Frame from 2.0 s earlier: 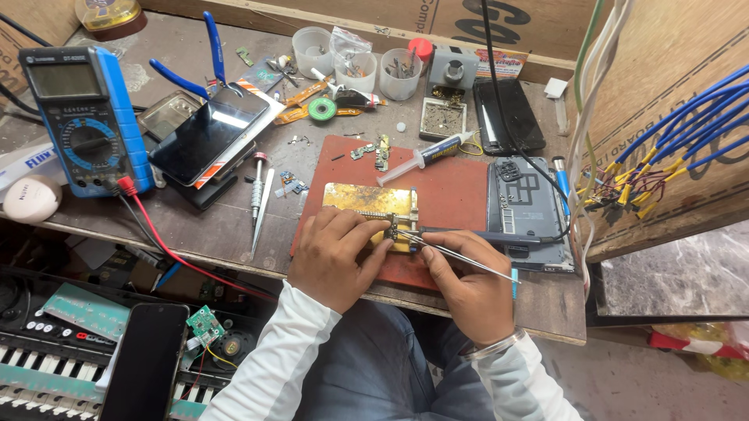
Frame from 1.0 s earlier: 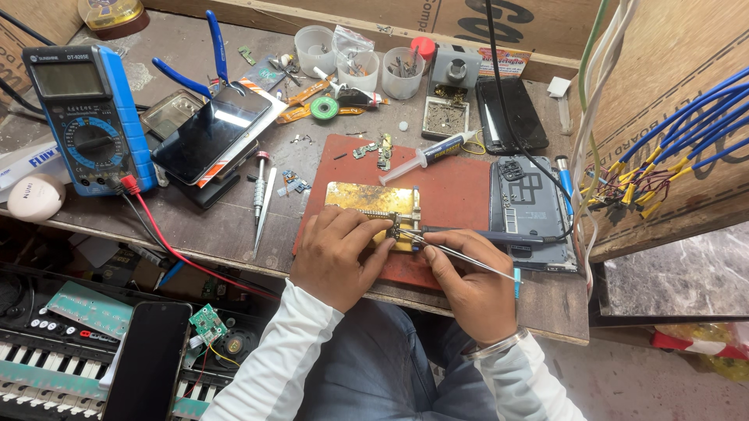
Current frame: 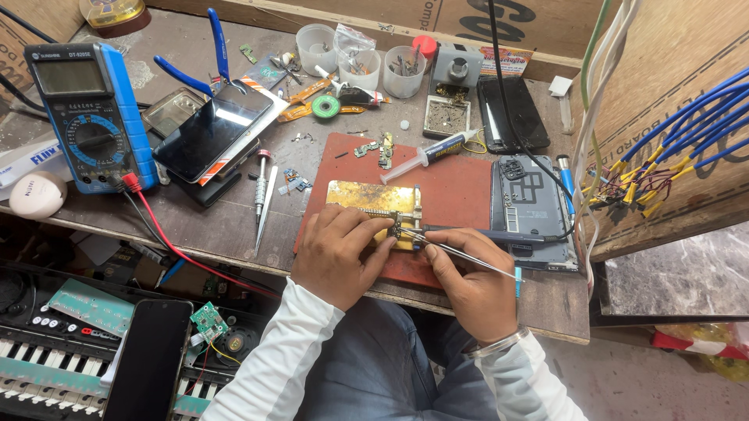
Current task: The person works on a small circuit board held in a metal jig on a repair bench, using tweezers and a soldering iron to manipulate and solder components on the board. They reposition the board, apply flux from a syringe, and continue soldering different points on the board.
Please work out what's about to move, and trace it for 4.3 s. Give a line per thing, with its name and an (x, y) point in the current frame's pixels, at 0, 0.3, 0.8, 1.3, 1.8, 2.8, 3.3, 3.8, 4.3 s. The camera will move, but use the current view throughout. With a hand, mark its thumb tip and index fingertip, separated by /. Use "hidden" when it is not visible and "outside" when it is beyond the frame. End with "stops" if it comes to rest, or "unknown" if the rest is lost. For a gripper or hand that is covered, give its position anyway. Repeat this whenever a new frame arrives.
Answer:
metal tweezers: (465, 256) (465, 249) (467, 244) (468, 237) (465, 228) (468, 254) (460, 254) (462, 252) (477, 255)
small dark circuit board with silver components: (397, 227) (398, 221) (399, 215) (399, 209) (397, 200) (391, 226) (388, 228) stops
left hand: (391, 242)/(386, 221) (392, 238)/(387, 216) (393, 229)/(388, 210) (393, 225)/(390, 204) (390, 216)/(387, 195) (386, 242)/(383, 223) (387, 244)/(379, 225) (390, 248)/(379, 229) (393, 251)/(379, 235)
right hand: (431, 249)/(429, 235) (431, 245)/(430, 231) (435, 237)/(433, 224) (434, 230)/(434, 217) (429, 221)/(429, 209) (435, 249)/(436, 236) (429, 251)/(429, 236) (430, 251)/(430, 238) (451, 243)/(442, 226)

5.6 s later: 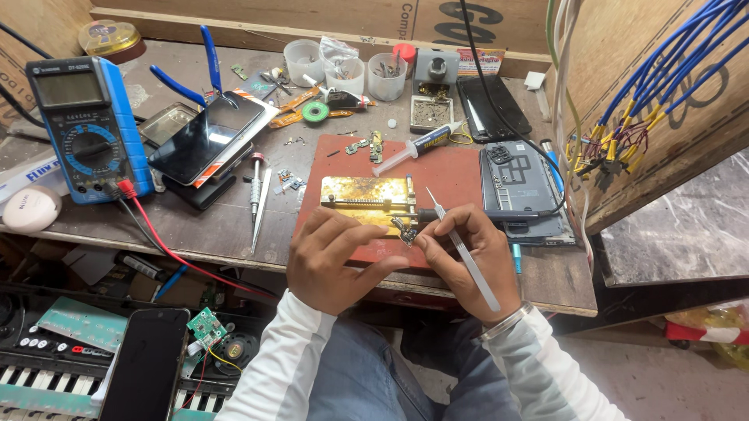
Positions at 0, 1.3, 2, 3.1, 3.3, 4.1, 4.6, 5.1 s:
metal tweezers: (462, 250) (476, 254) (444, 281) (444, 278) (444, 277) (442, 279) (443, 278) (446, 275)
left hand: (399, 253)/(381, 229) (381, 235)/(372, 223) (381, 235)/(355, 239) (381, 233)/(352, 240) stops
right hand: (424, 240)/(439, 233) (453, 235)/(454, 216) (422, 267)/(419, 255) (421, 265)/(416, 251) (420, 264)/(415, 250) (417, 267)/(414, 253) (417, 266)/(414, 252) (419, 260)/(419, 248)

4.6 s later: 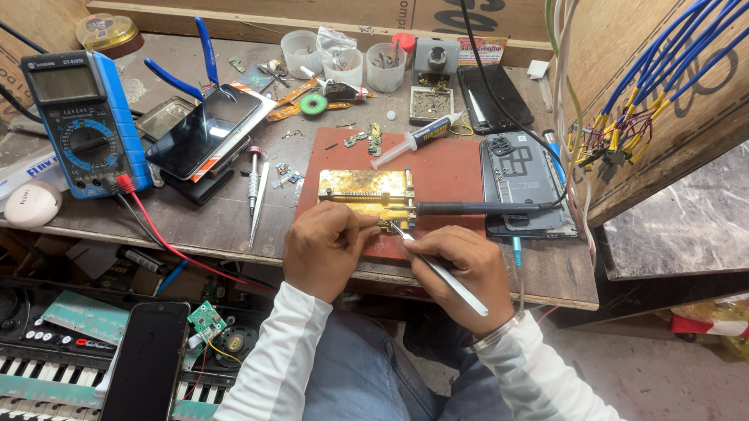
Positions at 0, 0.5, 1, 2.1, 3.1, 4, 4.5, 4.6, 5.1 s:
metal tweezers: (441, 270) (445, 266) (454, 272) (465, 265) (461, 249) (450, 269) stops
small dark circuit board with silver components: (391, 225) (392, 223) (392, 227) (394, 224) (395, 224) (391, 240) (396, 244) stops
left hand: (378, 228)/(348, 239) (379, 226)/(349, 236) (378, 230)/(348, 241) (380, 229)/(346, 244) (379, 230)/(342, 246) (372, 242)/(339, 262) (380, 249)/(352, 261) (384, 249)/(345, 265) (388, 250)/(358, 257)
right hand: (416, 258)/(412, 244) (417, 252)/(417, 240) (424, 260)/(427, 253) (433, 247)/(434, 236) (427, 232)/(429, 219) (413, 248)/(422, 239) (413, 253)/(425, 244) (415, 253)/(432, 245) (418, 249)/(435, 244)

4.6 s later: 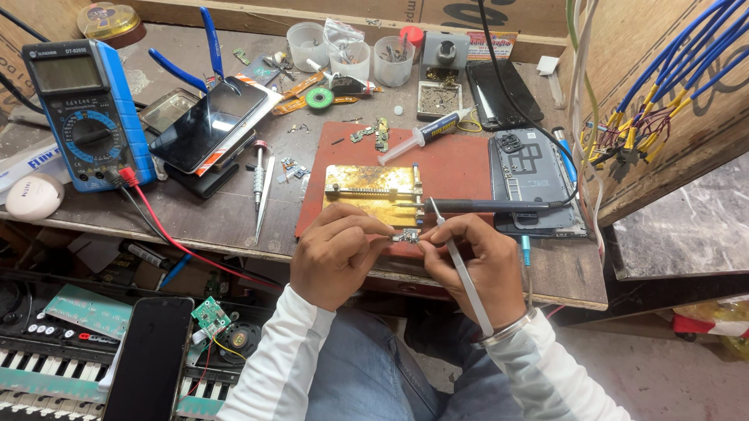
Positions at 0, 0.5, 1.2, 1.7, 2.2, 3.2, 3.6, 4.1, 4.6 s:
left hand: (390, 241)/(351, 257) (394, 242)/(364, 249) (395, 241)/(362, 250) (396, 242)/(361, 252) stops

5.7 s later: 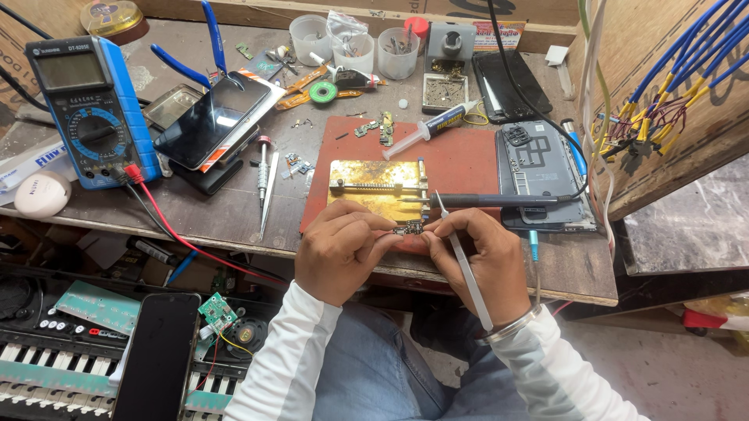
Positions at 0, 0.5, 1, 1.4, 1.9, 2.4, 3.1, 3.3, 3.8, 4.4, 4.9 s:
metal tweezers: (462, 260) (462, 261) (456, 268) (457, 271) (453, 272) (448, 283) (449, 289) (453, 288) (461, 277) (478, 276) (493, 260)
small dark circuit board with silver components: (407, 228) (410, 233) (412, 234) (409, 239) (402, 234) (403, 238) (361, 213) (367, 212) stops
left hand: (398, 237)/(361, 251) (405, 249)/(365, 256) (401, 234)/(364, 246) (394, 242)/(366, 250) (386, 246)/(383, 220) (399, 251)/(392, 222) (363, 229)/(365, 217) (368, 231)/(369, 217) (367, 232)/(368, 217) (344, 209)/(346, 206) (329, 209)/(326, 197)
right hand: (427, 237)/(443, 230) (427, 237)/(445, 234) (426, 244)/(439, 238) (427, 245)/(441, 240) (418, 244)/(433, 244) (415, 254)/(427, 252) (424, 264)/(429, 256) (426, 262)/(431, 254) (436, 251)/(437, 243) (447, 251)/(449, 243) (457, 233)/(462, 227)

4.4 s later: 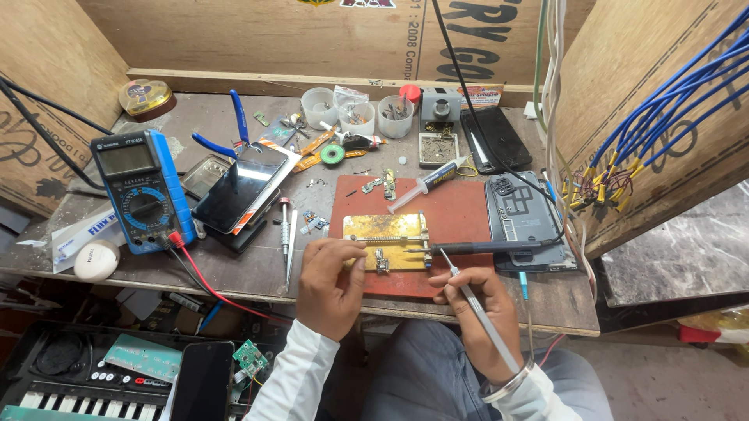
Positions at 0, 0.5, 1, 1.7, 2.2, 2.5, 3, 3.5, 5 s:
metal tweezers: (479, 311) (491, 297) (482, 300) stops
narrow green circuit board: (390, 184) (390, 184) (390, 184) hidden hidden hidden (370, 208) (365, 248) (351, 231)
left hand: (360, 259)/(361, 256) (347, 259)/(344, 249) (379, 195)/(374, 145) (389, 173)/(397, 136) (377, 203)/(396, 160) (390, 184)/(404, 159) (364, 212)/(365, 186) (362, 255)/(364, 235) (350, 243)/(347, 239)
right hand: (451, 290)/(452, 283) (459, 275)/(463, 269) (455, 281)/(455, 273) stops

